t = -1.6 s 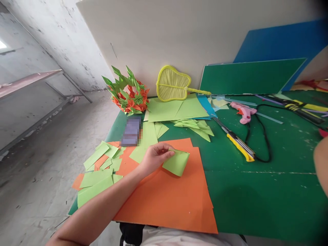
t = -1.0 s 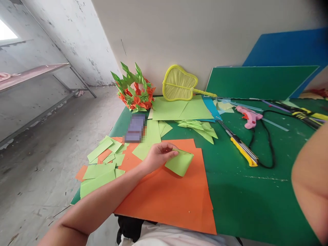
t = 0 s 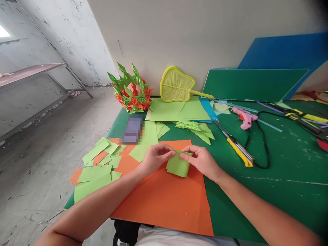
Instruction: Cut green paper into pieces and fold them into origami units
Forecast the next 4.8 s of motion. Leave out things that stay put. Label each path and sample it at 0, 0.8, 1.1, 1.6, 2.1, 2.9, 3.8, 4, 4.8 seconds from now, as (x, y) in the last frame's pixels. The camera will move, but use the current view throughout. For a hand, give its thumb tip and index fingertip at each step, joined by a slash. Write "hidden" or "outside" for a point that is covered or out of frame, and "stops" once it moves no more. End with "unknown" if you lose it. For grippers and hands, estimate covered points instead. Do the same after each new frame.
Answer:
light green square paper sheet: (178, 164) (179, 165) (180, 164) (180, 158) (182, 161) (175, 171) (167, 158) (170, 153) (182, 148)
left hand: (177, 153)/(172, 153) (176, 154)/(172, 155) (176, 154)/(172, 156) (174, 149)/(171, 152) (175, 153)/(170, 155) (178, 155)/(173, 158) (168, 141)/(167, 144) (167, 139)/(172, 145) (175, 157)/(169, 143)
right hand: (180, 154)/(180, 157) (181, 154)/(179, 156) (181, 153)/(178, 154) (188, 145)/(187, 150) (184, 147)/(185, 152) (175, 157)/(182, 165) (181, 162)/(171, 158) (185, 155)/(180, 156) (195, 141)/(195, 145)

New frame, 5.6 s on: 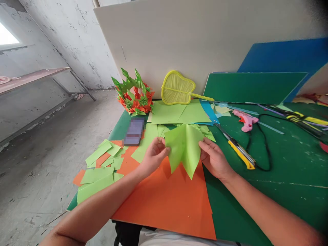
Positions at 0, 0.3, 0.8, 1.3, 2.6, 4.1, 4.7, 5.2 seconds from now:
light green square paper sheet: (184, 148) (181, 158) (183, 166) (181, 164) stops
left hand: (171, 147)/(166, 145) (165, 150)/(165, 143) (179, 171)/(186, 158) (177, 169)/(185, 163) (176, 170)/(181, 154) (177, 169)/(178, 161) (178, 167)/(177, 160) (177, 168)/(178, 158)
right hand: (199, 141)/(192, 141) (195, 144)/(196, 144) (192, 148)/(188, 148) (192, 148)/(188, 149) (185, 160)/(180, 161) (185, 162)/(180, 164) stops

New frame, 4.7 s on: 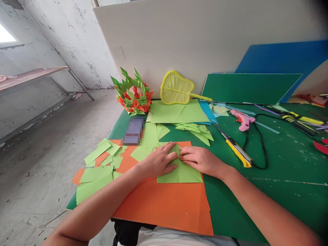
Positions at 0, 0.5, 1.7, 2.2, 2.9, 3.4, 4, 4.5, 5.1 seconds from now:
left hand: (177, 166)/(176, 159) (176, 166)/(177, 157) (176, 166)/(177, 156) (177, 166)/(178, 157) (178, 164)/(178, 154) (164, 150)/(165, 137) (165, 148)/(165, 141) (171, 158)/(175, 159) (173, 161)/(179, 161)
right hand: (184, 160)/(179, 163) (184, 161)/(180, 164) (192, 147)/(188, 152) (182, 150)/(177, 146) (186, 155)/(177, 150) (185, 159)/(175, 155) stops

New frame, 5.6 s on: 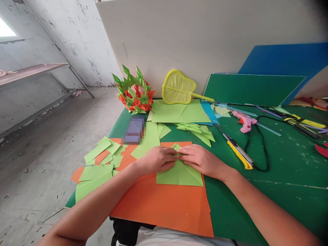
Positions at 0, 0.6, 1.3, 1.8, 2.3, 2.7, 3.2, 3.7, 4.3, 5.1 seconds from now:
left hand: (174, 163)/(178, 162) (173, 161)/(175, 162) (172, 164)/(176, 163) (168, 160)/(156, 168) (175, 156)/(173, 155) (175, 155)/(178, 151) (175, 155)/(179, 149) (172, 158)/(179, 150) (177, 157)/(178, 153) (178, 157)/(182, 149)
right hand: (185, 161)/(177, 159) (182, 162)/(177, 160) (182, 162)/(176, 159) (182, 160)/(177, 160) (181, 162)/(177, 153) (188, 150)/(185, 147) (192, 150)/(186, 150) (192, 149)/(186, 149) (190, 153)/(185, 154) (190, 153)/(185, 155)

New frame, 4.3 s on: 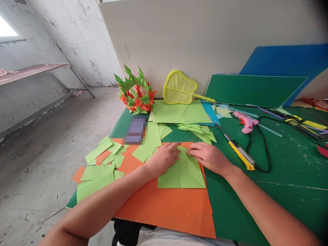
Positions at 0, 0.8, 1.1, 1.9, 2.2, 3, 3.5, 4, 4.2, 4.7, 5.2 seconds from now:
left hand: (178, 157)/(180, 153) (180, 157)/(184, 150) (178, 157)/(182, 150) (174, 158)/(184, 150) (174, 158)/(185, 151) (174, 158)/(184, 150) (178, 156)/(181, 151) (178, 155)/(183, 147) (179, 156)/(183, 149) (178, 156)/(180, 153) (178, 156)/(178, 154)
right hand: (192, 153)/(187, 154) (192, 153)/(187, 155) (192, 153)/(187, 156) (193, 153)/(188, 157) (197, 152)/(189, 156) (202, 150)/(194, 154) (188, 152)/(185, 145) (189, 152)/(181, 145) (190, 152)/(182, 146) (187, 154)/(182, 155) (188, 155)/(178, 149)

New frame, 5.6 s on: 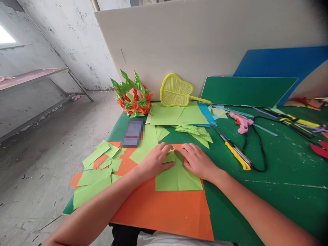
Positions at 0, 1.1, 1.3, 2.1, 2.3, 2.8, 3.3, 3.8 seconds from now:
left hand: (175, 162)/(174, 151) (165, 155)/(167, 157) (163, 154)/(167, 158) (162, 154)/(167, 159) (163, 154)/(166, 160) stops

